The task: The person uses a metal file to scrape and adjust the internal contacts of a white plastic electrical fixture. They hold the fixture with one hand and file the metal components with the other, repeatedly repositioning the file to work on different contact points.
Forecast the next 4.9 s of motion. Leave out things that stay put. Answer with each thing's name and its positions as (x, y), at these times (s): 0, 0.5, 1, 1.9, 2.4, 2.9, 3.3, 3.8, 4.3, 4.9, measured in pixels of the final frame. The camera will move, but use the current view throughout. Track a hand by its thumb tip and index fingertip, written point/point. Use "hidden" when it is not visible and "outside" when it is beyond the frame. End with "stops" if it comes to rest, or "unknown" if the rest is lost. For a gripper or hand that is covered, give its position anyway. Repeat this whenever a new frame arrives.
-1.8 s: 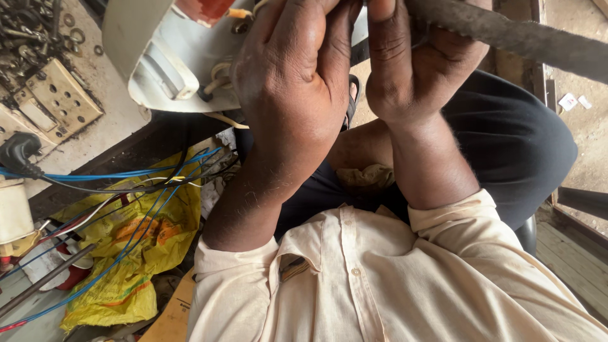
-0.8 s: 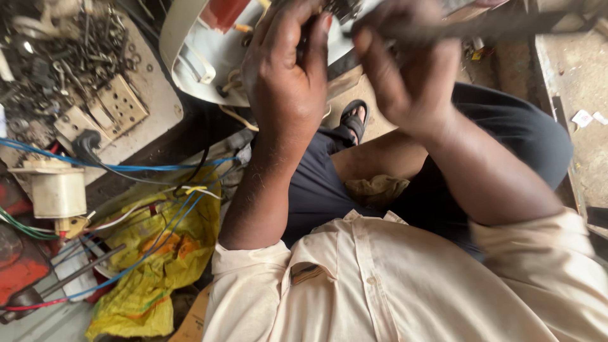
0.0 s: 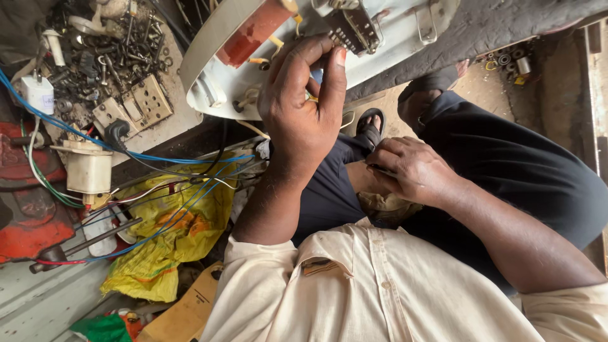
dark metal hacksaw blade (file): (383, 171) (382, 173) (393, 186) (382, 187) (379, 189) (382, 188) stops
right hand: (373, 175)/(370, 160) (376, 180)/(372, 163) (376, 181)/(371, 163) (382, 184)/(368, 165) (375, 186)/(368, 169) (373, 187)/(362, 172) (371, 182)/(361, 167) (371, 183)/(362, 166) (374, 185)/(363, 166) (376, 184)/(364, 166)

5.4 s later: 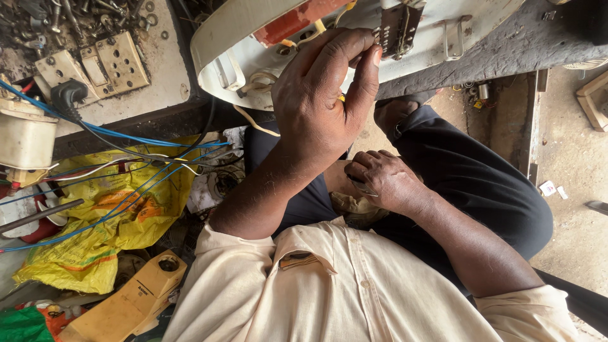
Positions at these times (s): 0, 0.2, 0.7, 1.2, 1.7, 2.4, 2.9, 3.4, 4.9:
dark metal hacksaw blade (file): (362, 189) (362, 189) (362, 188) (361, 187) (360, 187) (360, 181) (460, 128) (463, 110) (459, 108)
left hand: (377, 53)/(369, 37) (377, 52)/(369, 37) (375, 53)/(366, 34) (375, 54)/(366, 34) (375, 53)/(366, 35) (376, 52)/(368, 37) (363, 55)/(359, 36) stops
right hand: (359, 190)/(348, 169) (359, 190)/(348, 168) (358, 189)/(348, 168) (357, 189)/(348, 169) (361, 190)/(348, 167) (349, 176)/(348, 167) (385, 70)/(399, 52) (381, 57)/(394, 49) (379, 57)/(388, 48)

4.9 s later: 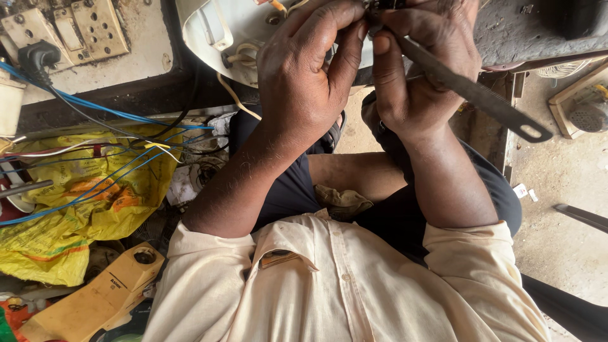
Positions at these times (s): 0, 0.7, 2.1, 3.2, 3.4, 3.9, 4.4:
dark metal hacksaw blade (file): (464, 85) (464, 89) (469, 87) (475, 90) stops

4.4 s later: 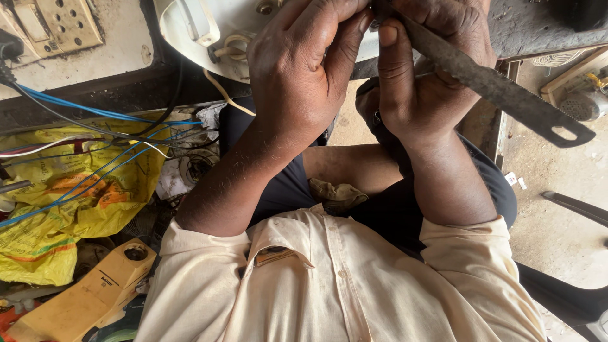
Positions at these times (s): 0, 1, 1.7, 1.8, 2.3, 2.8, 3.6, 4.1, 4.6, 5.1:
dark metal hacksaw blade (file): (486, 81) (481, 90) (478, 93) (477, 94) (487, 81) (483, 84) (495, 80) (483, 89) (494, 81) (505, 77)
left hand: (367, 12)/outside (369, 15)/outside (370, 16)/outside (369, 18)/(365, 1) (368, 20)/(360, 4) (370, 24)/(361, 6) (372, 26)/(363, 10) (371, 22)/(363, 8) stops
right hand: (390, 20)/(401, 14) (389, 24)/(400, 21) (390, 24)/(397, 13) (391, 26)/(397, 14) (396, 34)/(415, 18) (392, 30)/(408, 18) (399, 28)/(411, 18) (396, 31)/(418, 18) (397, 34)/(412, 17) (401, 36)/(419, 19)

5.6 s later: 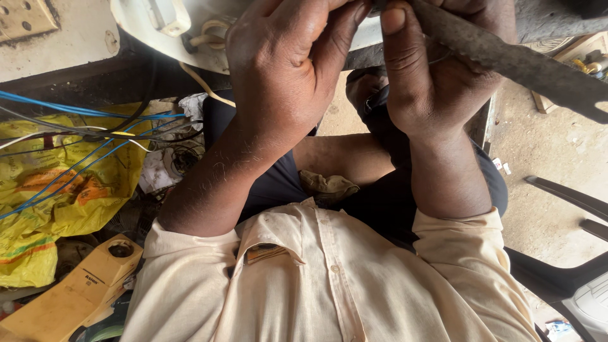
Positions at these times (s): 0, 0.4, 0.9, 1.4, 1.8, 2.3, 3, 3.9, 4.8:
dark metal hacksaw blade (file): (513, 62) (517, 56) (519, 56) (521, 49) (524, 56) (519, 56) (424, 136) (460, 119) (454, 97)
left hand: (363, 2)/outside outside (368, 3)/outside (361, 2)/outside (367, 3)/outside (364, 3)/outside (385, 12)/outside (376, 5)/outside (379, 17)/outside
right hand: (396, 14)/(416, 4) (398, 11)/outside (397, 14)/outside (397, 13)/outside (402, 12)/outside (398, 11)/(418, 4) (361, 103)/(376, 96) (395, 52)/(415, 59) (416, 17)/(435, 13)

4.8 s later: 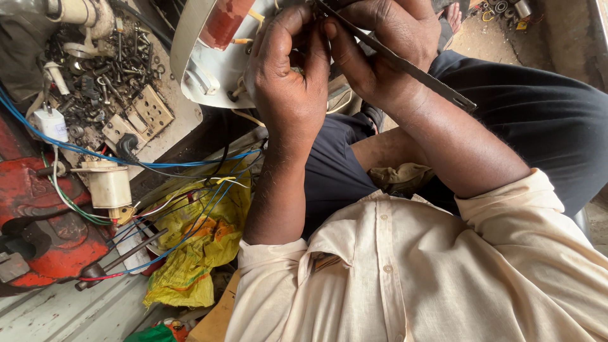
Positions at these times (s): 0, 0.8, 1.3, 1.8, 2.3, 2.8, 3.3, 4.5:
dark metal hacksaw blade (file): (397, 59) (400, 61) (409, 57) (404, 64) (407, 64) (405, 63) (403, 64) (435, 49)
right hand: (333, 18)/(338, 10) (340, 20)/(337, 7) (342, 23)/(339, 14) (343, 23)/(332, 10) (341, 22)/(337, 14) (341, 25)/(333, 18) (339, 27)/(335, 21) (349, 27)/(343, 22)

